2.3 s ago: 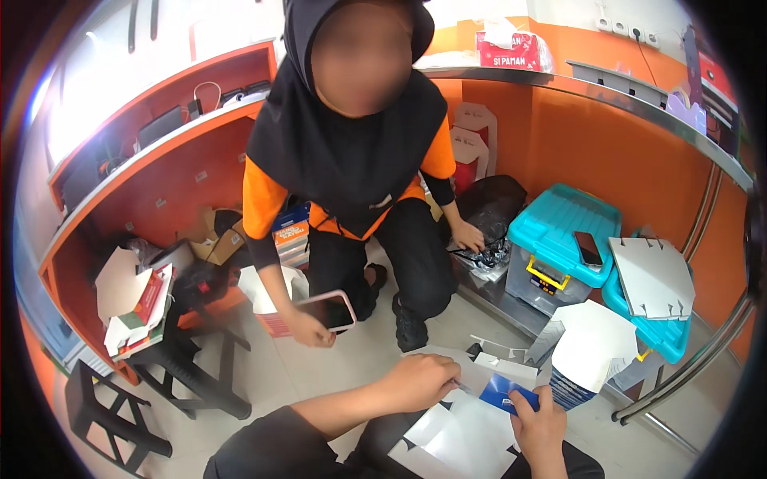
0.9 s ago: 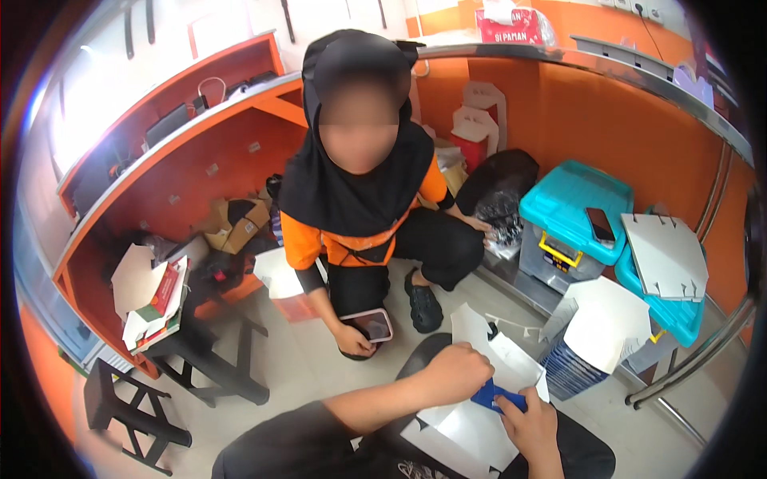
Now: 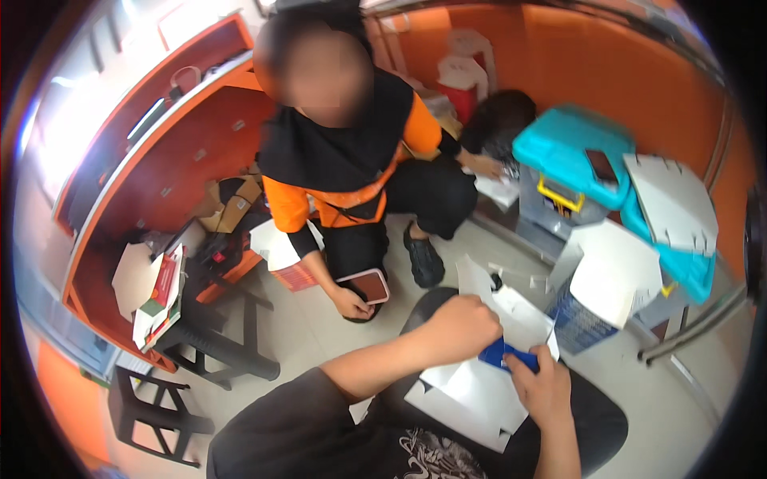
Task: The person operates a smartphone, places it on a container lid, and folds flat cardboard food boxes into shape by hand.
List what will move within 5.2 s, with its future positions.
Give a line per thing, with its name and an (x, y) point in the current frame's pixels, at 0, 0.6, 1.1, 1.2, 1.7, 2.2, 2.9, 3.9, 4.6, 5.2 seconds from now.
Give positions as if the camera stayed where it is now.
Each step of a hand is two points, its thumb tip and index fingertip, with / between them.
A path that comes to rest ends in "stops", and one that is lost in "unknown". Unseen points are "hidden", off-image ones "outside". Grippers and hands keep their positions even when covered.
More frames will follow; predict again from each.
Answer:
blue and white cardboard food box: (509, 326) (510, 327) (507, 328) (510, 328) (508, 329) (510, 337) (511, 338) (516, 325) (500, 306) (536, 307)
left hand: (484, 333)/(481, 331) (486, 336)/(487, 331) (481, 334)/(480, 331) (484, 337)/(485, 333) (482, 334)/(482, 328) (482, 347)/(478, 343) (478, 343)/(475, 337) (507, 366)/(537, 337) (469, 333)/(482, 295) (475, 333)/(483, 287)
right hand: (516, 365)/(509, 353) (515, 371)/(507, 357) (513, 372)/(505, 359) (515, 371)/(508, 358) (509, 373)/(503, 357) (503, 378)/(499, 366) (502, 384)/(497, 364) (511, 372)/(527, 342) (525, 365)/(575, 318) (581, 352)/(622, 327)

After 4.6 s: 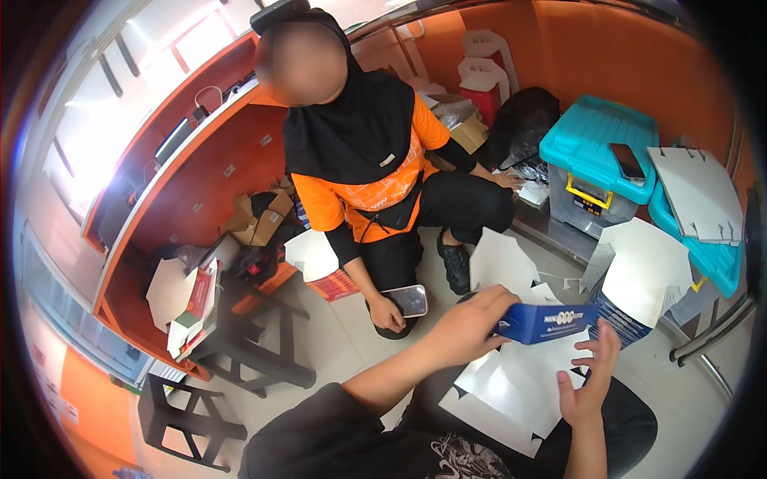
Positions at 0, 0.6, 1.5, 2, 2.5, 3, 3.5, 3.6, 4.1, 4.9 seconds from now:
blue and white cardboard food box: (533, 309) (568, 309) (565, 319) (566, 342) (569, 341) (567, 343) (563, 338) stops
left hand: (504, 337)/(516, 299) (510, 337)/(517, 291) (516, 340)/(516, 268) (530, 371)/(550, 334) (515, 366)/(522, 349) (532, 369)/(539, 347) (536, 352)/(533, 337) (530, 345)/(528, 332) (538, 343)/(531, 333) (541, 360)/(538, 344)
right hand: (558, 367)/(606, 318) (612, 353)/(652, 325) (606, 362)/(616, 346) (569, 362)/(571, 350) (557, 361)/(569, 333) (541, 383)/(559, 352) (542, 372)/(569, 356) (538, 371)/(565, 358) (533, 375)/(559, 351) (539, 373)/(561, 351)

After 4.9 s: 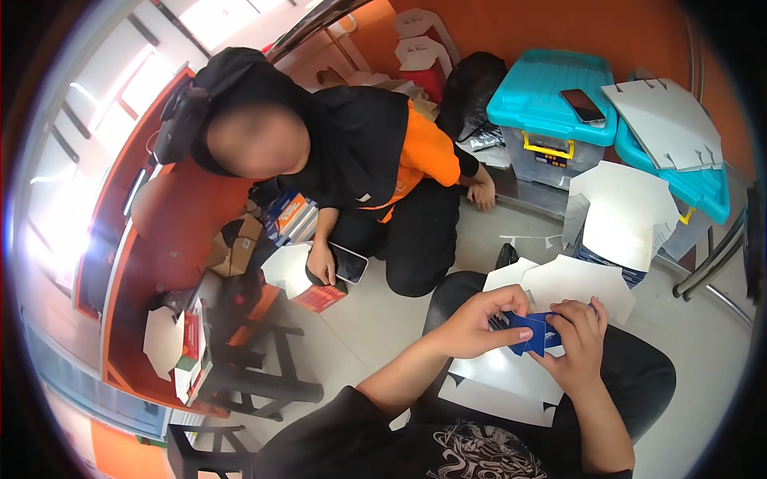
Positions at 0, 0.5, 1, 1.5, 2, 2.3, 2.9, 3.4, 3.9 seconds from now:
left hand: (528, 334)/(521, 318) (540, 323)/(521, 308) (536, 323)/(535, 301) (532, 322)/(538, 307) (534, 324)/(546, 312) (543, 324)/(557, 311) (527, 315)/(535, 306) (518, 317)/(522, 307) (509, 318)/(515, 310)
right hand: (534, 345)/(551, 319) (527, 346)/(555, 325) (523, 355)/(551, 334) (524, 357)/(546, 336) (524, 358)/(544, 338) (532, 351)/(561, 330) (581, 328)/(602, 317) (578, 314)/(597, 288) (585, 319)/(591, 309)

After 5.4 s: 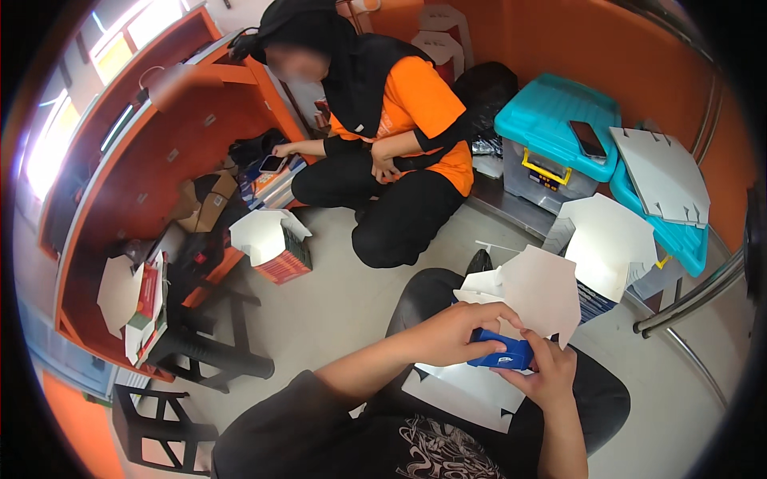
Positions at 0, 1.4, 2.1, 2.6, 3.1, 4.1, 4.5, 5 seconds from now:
blue and white cardboard food box: (515, 321) (511, 294) (499, 307) (486, 304) (517, 293) (534, 295) (512, 294) (600, 267)
left hand: (497, 347)/(515, 323) (443, 329)/(462, 260) (450, 349)/(459, 279) (436, 337)/(438, 267) (461, 342)/(458, 253) (478, 343)/(493, 263) (461, 334)/(470, 255) (541, 307)/(558, 221)
right hand: (496, 367)/(526, 330) (522, 382)/(563, 298) (512, 368)/(560, 298) (489, 368)/(533, 299) (524, 370)/(580, 306) (558, 370)/(608, 296) (538, 363)/(582, 295) (574, 321)/(569, 305)

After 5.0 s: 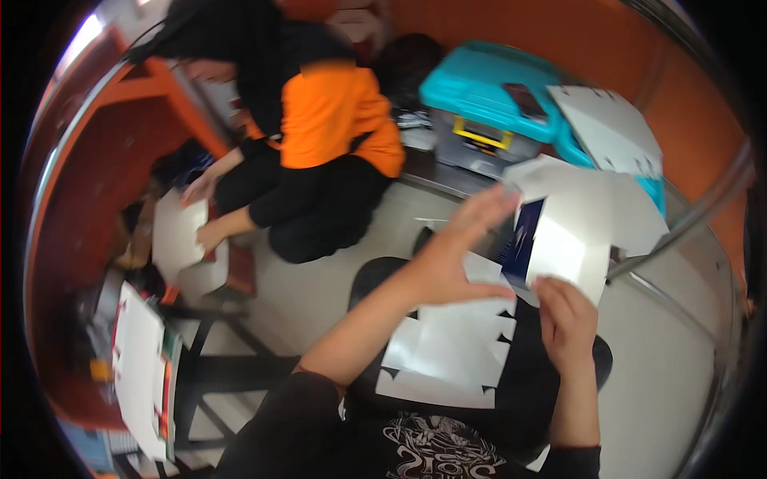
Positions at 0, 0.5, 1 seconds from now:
blue and white cardboard food box: (566, 237) (577, 221) (565, 212)
left hand: (508, 288)/(517, 196) (514, 205)/(498, 175) (516, 192)/(514, 186)
right hand: (544, 295)/(537, 281) (564, 261)/(554, 249) (560, 250)/(546, 240)

